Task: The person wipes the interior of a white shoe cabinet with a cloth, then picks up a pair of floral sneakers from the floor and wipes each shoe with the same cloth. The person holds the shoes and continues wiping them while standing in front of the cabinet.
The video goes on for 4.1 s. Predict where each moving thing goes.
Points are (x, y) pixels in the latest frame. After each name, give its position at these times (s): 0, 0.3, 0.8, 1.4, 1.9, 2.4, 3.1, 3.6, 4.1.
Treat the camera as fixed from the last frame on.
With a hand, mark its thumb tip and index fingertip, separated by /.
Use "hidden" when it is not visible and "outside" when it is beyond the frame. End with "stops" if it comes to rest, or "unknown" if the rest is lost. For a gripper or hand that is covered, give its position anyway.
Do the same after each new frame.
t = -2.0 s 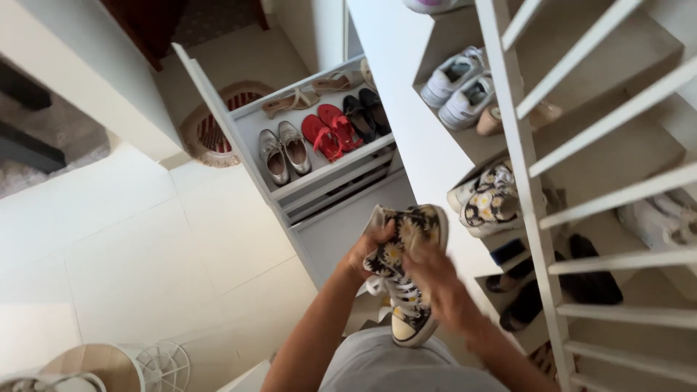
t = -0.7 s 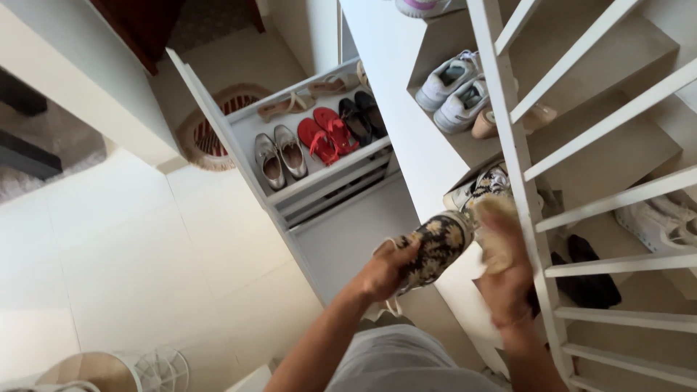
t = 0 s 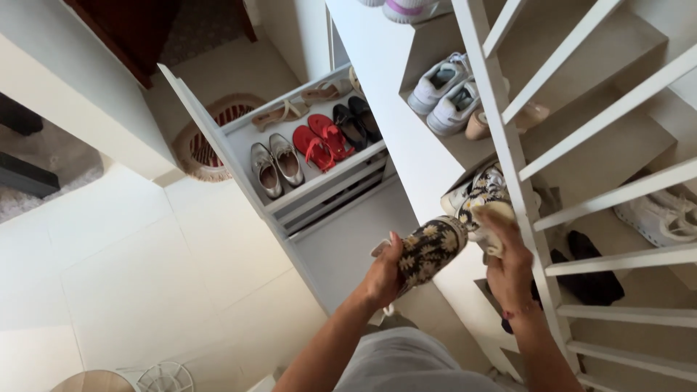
black floral high-top sneaker: (428, 252) (421, 253) (431, 252) (428, 259) (415, 226) (417, 210) (426, 233) (416, 236) (439, 233)
beige cloth: (492, 226) (441, 234) (478, 230) (470, 220) (457, 247) (457, 284) (536, 252) (501, 246) (523, 225)
left hand: (393, 226)/(424, 245) (392, 224)/(431, 240) (423, 236)/(428, 233) (430, 242)/(428, 242) (392, 206)/(417, 206) (360, 189)/(379, 186) (401, 244)/(424, 246) (392, 243)/(406, 221) (382, 229)/(422, 220)
right hand: (481, 249)/(475, 213) (439, 265)/(434, 241) (478, 260)/(468, 229) (458, 230)/(455, 214) (443, 263)/(448, 236) (481, 266)/(455, 248) (533, 243)/(535, 224) (491, 261)/(488, 239) (498, 224)/(510, 203)

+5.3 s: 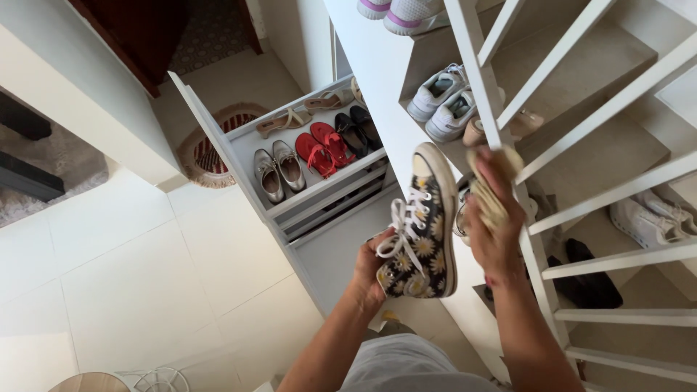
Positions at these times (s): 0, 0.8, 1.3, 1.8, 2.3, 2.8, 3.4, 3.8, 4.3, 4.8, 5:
black floral high-top sneaker: (425, 231) (389, 208) (385, 215) (407, 231) (414, 239) (415, 222) (402, 226) (398, 223) (395, 223) (391, 226) (401, 233)
beige cloth: (492, 191) (475, 255) (438, 287) (461, 262) (464, 229) (496, 224) (474, 239) (443, 282) (420, 269) (418, 267) (481, 243)
left hand: (393, 225)/(419, 228) (366, 213)/(378, 203) (355, 214)/(378, 205) (399, 227)/(422, 224) (423, 242)/(417, 232) (413, 233)/(423, 222) (378, 212)/(409, 221) (403, 231)/(410, 225) (421, 255)/(424, 247) (421, 269)/(418, 242) (417, 259)/(417, 239)
right hand: (469, 195)/(477, 168) (465, 259)/(452, 240) (436, 283)/(434, 274) (456, 247)/(453, 239) (451, 241)/(453, 215) (480, 232)/(485, 211) (457, 299)/(469, 236) (437, 297)/(424, 281) (423, 280)/(412, 262) (420, 282)/(407, 264) (464, 259)/(458, 242)

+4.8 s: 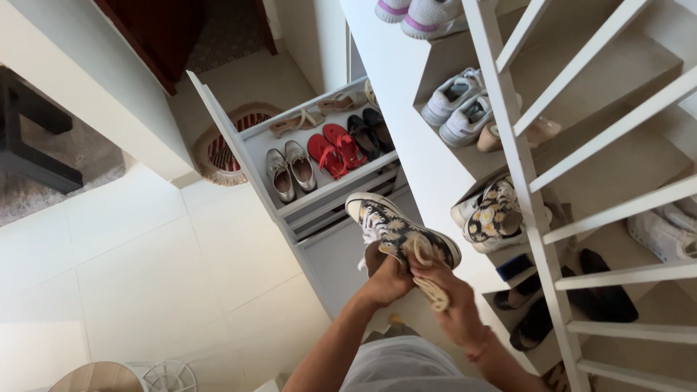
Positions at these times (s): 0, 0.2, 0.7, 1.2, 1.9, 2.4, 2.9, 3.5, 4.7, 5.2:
black floral high-top sneaker: (399, 232) (409, 239) (411, 231) (407, 231) (430, 258) (425, 264) (402, 227) (416, 240) (424, 239) (421, 236)
beige cloth: (427, 274) (491, 251) (478, 263) (469, 279) (474, 227) (456, 255) (476, 312) (489, 298) (417, 254) (418, 260)
left hand: (429, 275)/(426, 248) (425, 266)/(425, 245) (393, 221)/(420, 223) (375, 213)/(409, 219) (433, 241)/(435, 242) (405, 223)/(416, 232) (359, 206)/(382, 206) (387, 226)/(409, 229) (380, 230)/(434, 241) (373, 231)/(430, 232)
right hand: (429, 289)/(416, 271) (473, 267)/(468, 250) (455, 269)/(462, 260) (458, 303)/(462, 267) (456, 223)/(451, 212) (446, 263)/(447, 240) (464, 304)/(457, 298) (477, 295)/(473, 282) (420, 256)/(420, 240) (415, 266)/(411, 251)

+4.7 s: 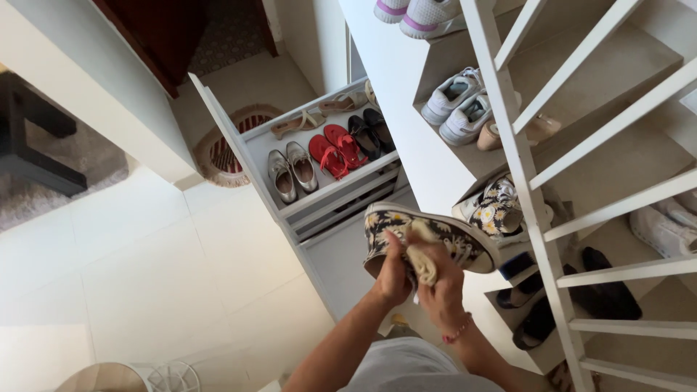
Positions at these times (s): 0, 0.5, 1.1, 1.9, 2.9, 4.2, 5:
black floral high-top sneaker: (430, 240) (427, 237) (421, 241) (428, 228) (408, 217) (402, 229) (387, 232)
beige cloth: (423, 255) (424, 261) (453, 261) (517, 251) (457, 288) (447, 267) (422, 277)
left hand: (385, 231)/(440, 242) (378, 232)/(435, 233) (367, 231)/(422, 236) (349, 223)/(405, 220) (359, 219)/(397, 211) (377, 229)/(401, 220) (394, 236)/(402, 237)
right hand: (426, 257)/(426, 240) (421, 267)/(417, 252) (455, 272)/(447, 280) (493, 250)/(494, 238) (459, 318)/(447, 309) (445, 235)/(447, 264) (419, 285)/(409, 273)

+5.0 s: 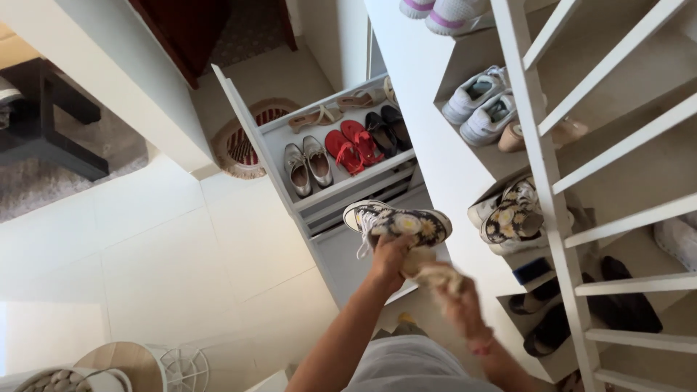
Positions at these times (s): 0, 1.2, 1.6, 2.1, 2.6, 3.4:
black floral high-top sneaker: (400, 225) (428, 266) (423, 258) (424, 253) (418, 242) (401, 259)
beige cloth: (433, 272) (464, 289) (485, 303) hidden hidden hidden
left hand: (407, 230)/(415, 231) (408, 249)/(398, 237) (392, 235)/(431, 244) (390, 233)/(430, 243) (388, 222)/(417, 231) (381, 235)/(401, 250)
right hand: (430, 280)/(420, 268) (456, 274)/(447, 268) (475, 270)/(457, 283) (459, 249)/(453, 244) (496, 269)/(476, 272) (424, 287)/(428, 283)

